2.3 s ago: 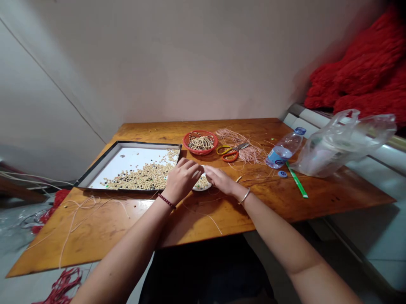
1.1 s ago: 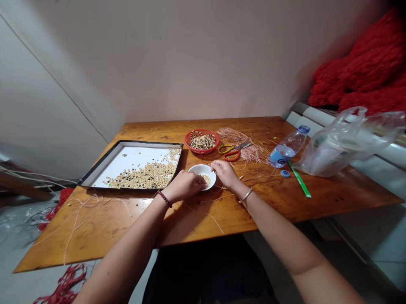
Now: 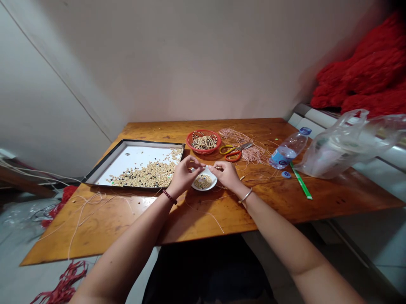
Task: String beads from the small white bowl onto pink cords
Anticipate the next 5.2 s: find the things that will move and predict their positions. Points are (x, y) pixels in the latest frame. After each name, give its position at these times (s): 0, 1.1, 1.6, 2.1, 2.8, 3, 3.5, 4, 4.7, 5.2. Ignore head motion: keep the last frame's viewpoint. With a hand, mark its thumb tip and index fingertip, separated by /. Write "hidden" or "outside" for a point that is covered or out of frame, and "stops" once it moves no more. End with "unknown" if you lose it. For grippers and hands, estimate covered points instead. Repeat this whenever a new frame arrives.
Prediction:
pink cord strung with beads: (219, 170) (218, 170) (219, 169) (217, 170) (213, 170) (213, 171) (209, 172) (224, 187) stops
left hand: (205, 167)/(198, 165) (204, 167)/(200, 167) (203, 167)/(200, 166) (207, 170)/(202, 169) (205, 170)/(206, 171) (205, 169)/(206, 171) (203, 167)/(199, 163) (209, 185)/(204, 185) (206, 183)/(206, 183) (205, 168)/(202, 160)
right hand: (208, 166)/(214, 174) (209, 166)/(214, 175) (209, 166)/(215, 174) (208, 169)/(212, 176) (213, 159)/(209, 170) (212, 159)/(209, 169) (207, 167)/(209, 174) (218, 161)/(217, 165) (217, 159)/(216, 165) (209, 165)/(217, 173)

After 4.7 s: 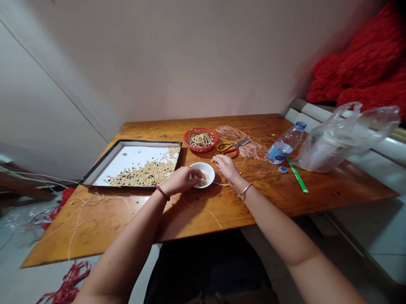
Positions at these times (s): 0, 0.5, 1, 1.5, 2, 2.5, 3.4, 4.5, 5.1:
pink cord strung with beads: (222, 184) (219, 184) (217, 168) (219, 183) (218, 166) (218, 166) (218, 167) (208, 161) (206, 166)
left hand: (203, 180)/(203, 181) (202, 166)/(198, 158) (203, 169)/(202, 161) (205, 168)/(200, 159) (204, 166)/(198, 157) (204, 165)/(198, 157) (205, 166)/(198, 159) (196, 164)/(198, 163) (193, 157)/(193, 161)
right hand: (213, 157)/(213, 163) (205, 163)/(214, 170) (205, 164)/(214, 171) (206, 161)/(214, 169) (206, 162)/(213, 170) (207, 161)/(215, 170) (207, 162)/(215, 171) (210, 159)/(210, 162) (204, 163)/(205, 166)

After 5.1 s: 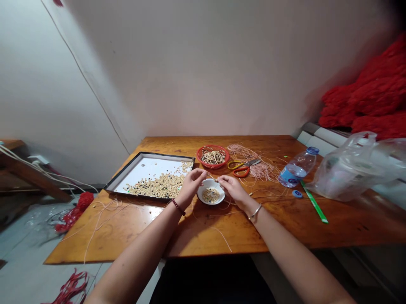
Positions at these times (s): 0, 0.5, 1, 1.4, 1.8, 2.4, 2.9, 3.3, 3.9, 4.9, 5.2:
pink cord strung with beads: (219, 182) (226, 189) (223, 191) (222, 191) (222, 192) (231, 201) (219, 185) (228, 199) (229, 200) (227, 198) (217, 182)
left hand: (208, 172)/(207, 176) (216, 180)/(215, 183) (223, 189)/(221, 192) (222, 187)/(217, 189) (220, 186)/(210, 185) (215, 182)/(210, 184) (210, 181)/(209, 180) (202, 169)/(203, 171) (204, 169)/(202, 172) (208, 172)/(206, 174) (204, 172)/(203, 173)
right hand: (218, 178)/(218, 181) (223, 175)/(224, 172) (220, 178)/(218, 175) (219, 179)/(218, 176) (219, 180)/(218, 176) (225, 175)/(225, 174) (216, 185)/(214, 184) (216, 179)/(216, 183) stops

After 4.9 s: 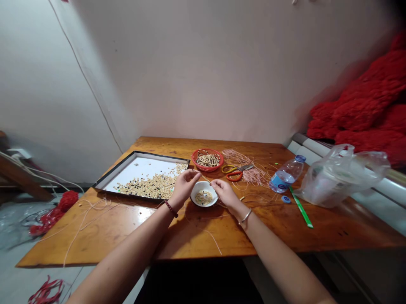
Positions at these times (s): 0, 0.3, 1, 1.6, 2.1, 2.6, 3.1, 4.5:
pink cord strung with beads: (220, 201) (211, 184) (211, 186) (211, 185) (222, 204) (211, 185) (216, 199) (220, 203)
left hand: (202, 174)/(201, 176) (199, 173)/(198, 175) (204, 177)/(203, 177) (203, 176)/(201, 178) (201, 174)/(199, 175) (206, 179)/(204, 179) (211, 186)/(209, 184) (201, 174)/(199, 178)
right hand: (210, 182)/(210, 186) (209, 182)/(210, 187) (209, 182)/(210, 189) (209, 182)/(209, 189) (218, 176)/(211, 188) (210, 182)/(209, 189) (214, 179)/(208, 189) (212, 180)/(211, 189)

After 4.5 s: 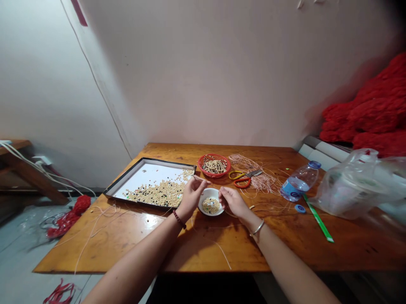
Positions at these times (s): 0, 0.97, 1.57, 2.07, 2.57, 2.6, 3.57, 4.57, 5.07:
pink cord strung with beads: (229, 213) (230, 216) (232, 217) (234, 217) (235, 217) (235, 216) (246, 213) stops
left hand: (209, 181)/(207, 185) (200, 176)/(198, 180) (199, 175)/(197, 179) (198, 175)/(196, 178) (198, 175)/(196, 179) (198, 175)/(196, 179) (204, 177)/(203, 178) (203, 177)/(202, 178) unknown
right hand: (220, 188)/(219, 197) (223, 187)/(220, 196) (224, 185)/(221, 194) (221, 188)/(222, 196) (222, 187)/(221, 194) (222, 186)/(221, 194) (270, 209)/(269, 210) (263, 205)/(262, 206) (263, 207)/(262, 208)

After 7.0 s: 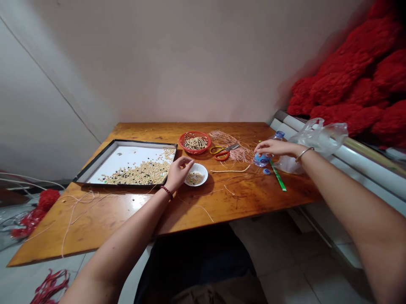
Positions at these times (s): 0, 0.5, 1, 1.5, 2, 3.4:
left hand: (194, 162)/(193, 163) (194, 162)/(193, 163) (195, 162)/(193, 163) (195, 160)/(192, 163) (187, 157)/(186, 160) (194, 166)/(195, 166)
right hand: (256, 153)/(255, 154) (241, 159)/(236, 159) (202, 156)/(202, 166) (202, 156)/(208, 165) (200, 157)/(205, 166) (199, 160)/(197, 171)

